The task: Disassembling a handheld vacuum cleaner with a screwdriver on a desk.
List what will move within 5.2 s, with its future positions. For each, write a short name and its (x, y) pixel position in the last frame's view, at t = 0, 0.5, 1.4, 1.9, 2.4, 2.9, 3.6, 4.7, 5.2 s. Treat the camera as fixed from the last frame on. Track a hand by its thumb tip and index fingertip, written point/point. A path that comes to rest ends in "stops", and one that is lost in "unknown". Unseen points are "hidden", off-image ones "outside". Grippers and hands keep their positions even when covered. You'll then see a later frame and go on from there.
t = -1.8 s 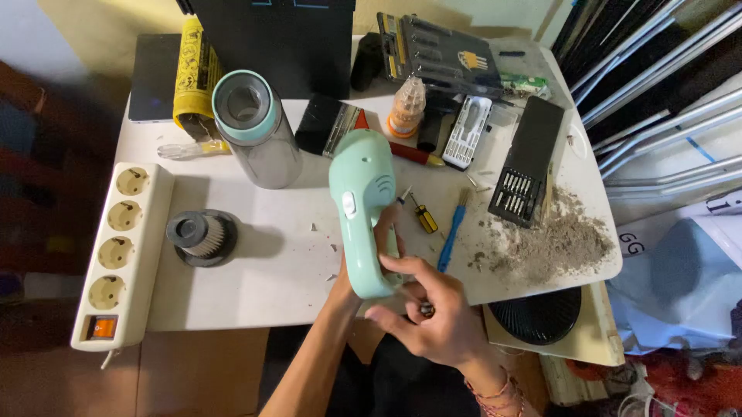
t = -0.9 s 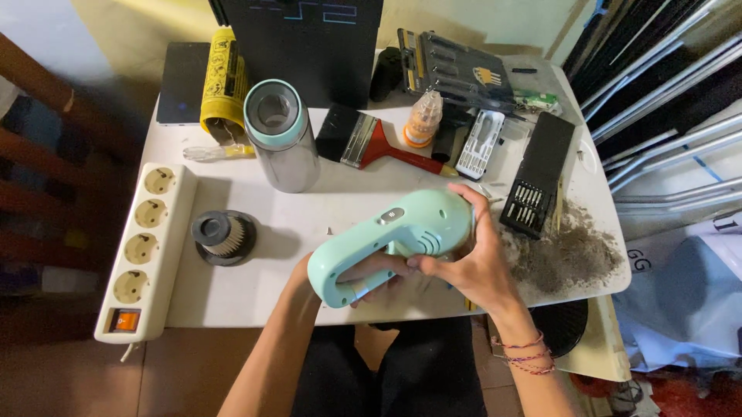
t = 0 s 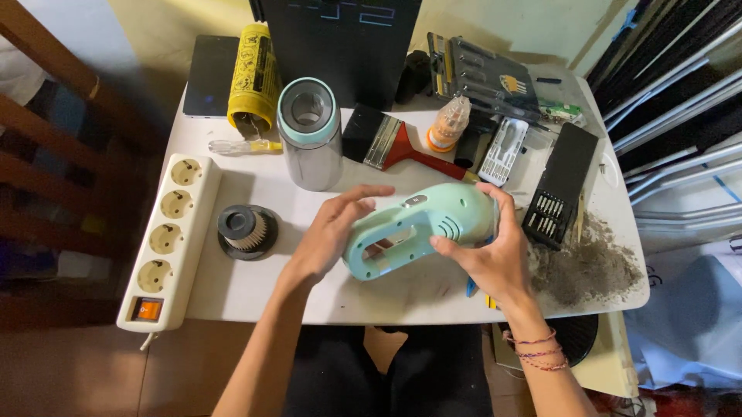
mint green handheld vacuum body: (424, 226) (423, 223) (422, 218) (423, 219) (426, 216) (429, 222) (422, 219) (415, 212) (421, 213)
long screwdriver with yellow and black handle: (492, 299) hidden hidden hidden hidden hidden (460, 343) (467, 307) (458, 298)
left hand: (368, 209)/(392, 192) (389, 233)/(389, 203) (390, 227)/(388, 203) (390, 228)/(388, 203) (391, 224)/(388, 201) (390, 226)/(389, 205) (380, 228)/(376, 206) (383, 236)/(379, 198) (388, 235)/(385, 196)
right hand: (435, 242)/(476, 188) (463, 253)/(459, 219) (416, 287)/(409, 270) (421, 286)/(408, 271) (413, 285)/(403, 272) (405, 284)/(403, 279) (435, 311)/(431, 295) (460, 317)/(453, 292) (458, 318)/(448, 293)

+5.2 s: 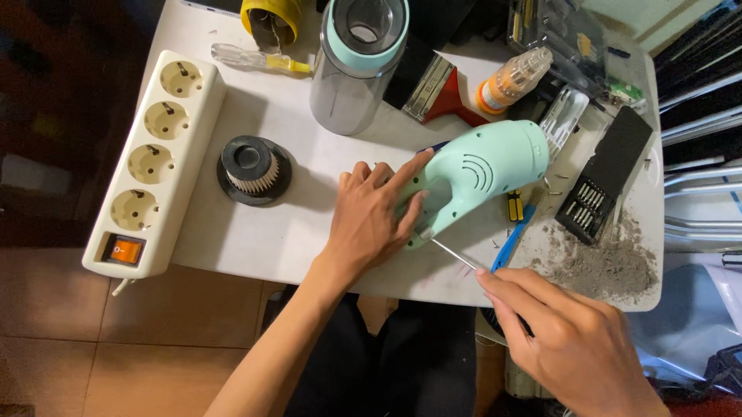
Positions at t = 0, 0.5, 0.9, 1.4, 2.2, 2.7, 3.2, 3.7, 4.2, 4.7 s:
mint green handheld vacuum body: (466, 177) (469, 182) (467, 187) (472, 187) (473, 187) (474, 186) (477, 181) (468, 193) stops
long screwdriver with yellow and black handle: (496, 280) (465, 289) (467, 280) (468, 288) (480, 285) (474, 280) (465, 292) (473, 286) (477, 296) (470, 290)
left hand: (421, 196)/(427, 149) (429, 191)/(432, 151) (426, 192)/(431, 154) (430, 194)/(435, 156) (431, 195)/(435, 156) (430, 193)/(434, 155) (434, 190)/(437, 152) (427, 198)/(432, 164) stops
right hand: (491, 302)/(485, 273) (492, 325)/(476, 293) (480, 309)/(473, 282) (493, 330)/(477, 293) (519, 328)/(491, 282) (512, 327)/(487, 279) (477, 318)/(477, 305) (497, 322)/(473, 280) (485, 326)/(473, 292) (484, 327)/(477, 295)

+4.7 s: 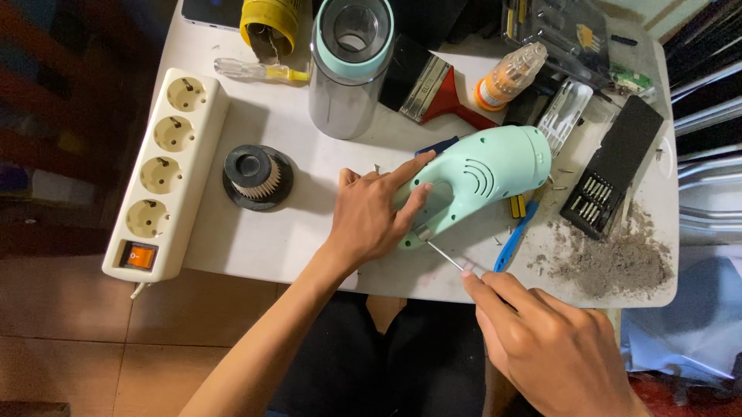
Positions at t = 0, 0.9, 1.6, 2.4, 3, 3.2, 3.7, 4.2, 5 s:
mint green handheld vacuum body: (468, 183) (470, 180) (465, 184) (458, 195) (465, 192) stops
long screwdriver with yellow and black handle: (470, 276) (456, 279) (464, 284) (446, 293) (471, 295) (465, 295) (475, 281) (452, 272) (444, 258)
left hand: (428, 188)/(430, 152) (427, 188)/(431, 152) (422, 193)/(426, 153) (414, 202)/(419, 164) (422, 200)/(426, 159) stops
right hand: (484, 312)/(476, 281) (474, 303)/(465, 281) (482, 321)/(468, 281) (470, 337)/(450, 292) (478, 323)/(473, 299) (478, 327)/(469, 298) (488, 306)/(478, 281) (432, 265)/(434, 249) (428, 259)/(432, 243)

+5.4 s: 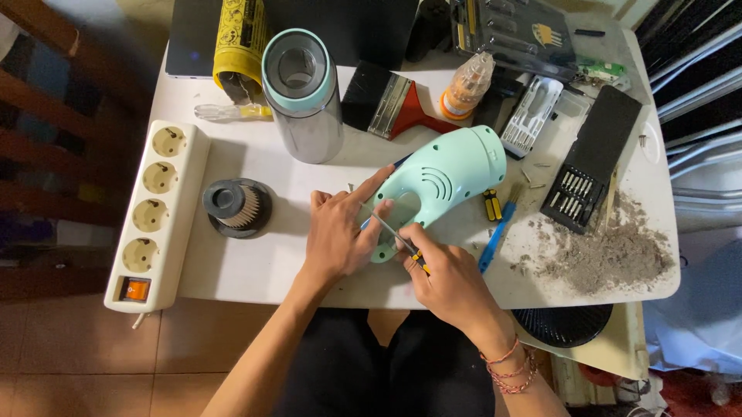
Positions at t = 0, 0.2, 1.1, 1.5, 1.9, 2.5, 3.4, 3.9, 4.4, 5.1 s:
long screwdriver with yellow and black handle: (413, 251) (423, 250) (411, 254) (414, 255) (413, 253) (416, 261) (473, 283) (474, 281) (459, 280) (467, 287)
right hand: (404, 258)/(404, 238) (401, 254)/(413, 236) (406, 261)/(403, 240) (407, 260)/(407, 243) (404, 260)/(404, 241) (395, 266)/(403, 246) (466, 292)/(463, 275) (468, 289)/(465, 273) (463, 299)/(457, 281) (460, 293)/(462, 283)

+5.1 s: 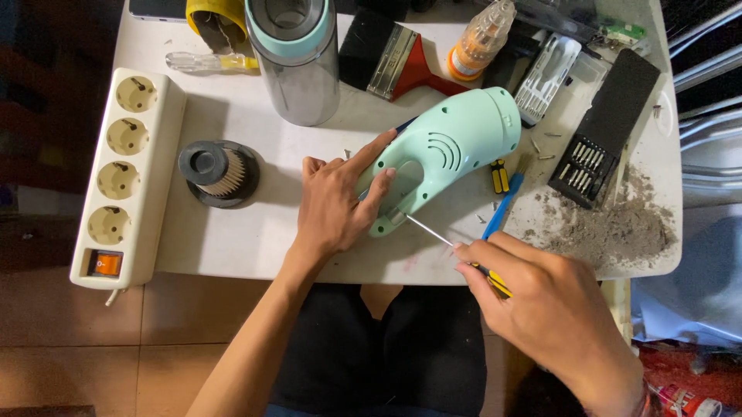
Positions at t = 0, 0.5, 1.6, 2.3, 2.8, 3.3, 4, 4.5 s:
long screwdriver with yellow and black handle: (473, 263) (475, 264) (469, 262) (445, 257) (478, 264) (441, 239) (432, 248) (467, 262)
right hand: (466, 269)/(467, 258) (467, 276)/(467, 257) (465, 273)/(459, 250) (457, 304)/(446, 249) (466, 272)/(462, 250) (428, 240)/(431, 223) (410, 239)/(415, 224) (445, 245)/(456, 234)

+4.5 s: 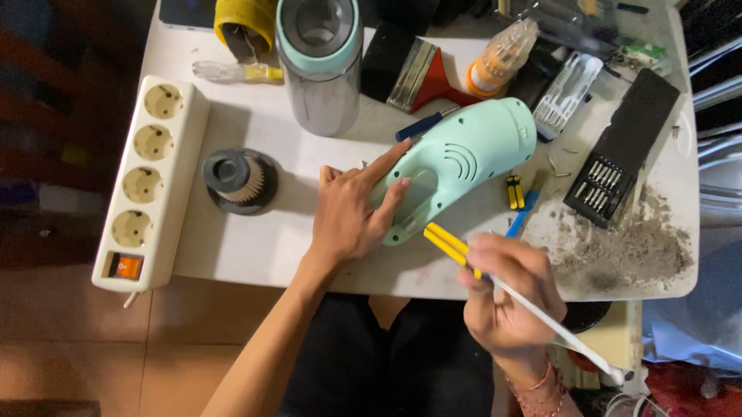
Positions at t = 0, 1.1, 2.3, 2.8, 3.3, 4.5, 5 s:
long screwdriver with yellow and black handle: (489, 276) (484, 235) (470, 232) (440, 247) (439, 247) (445, 245) (483, 272)
right hand: (467, 257)/(480, 247) (472, 237)/(460, 220) (467, 234)/(447, 223) (425, 245)/(419, 227) (424, 249)/(426, 238) (420, 251)/(423, 242) (476, 282)/(473, 258)

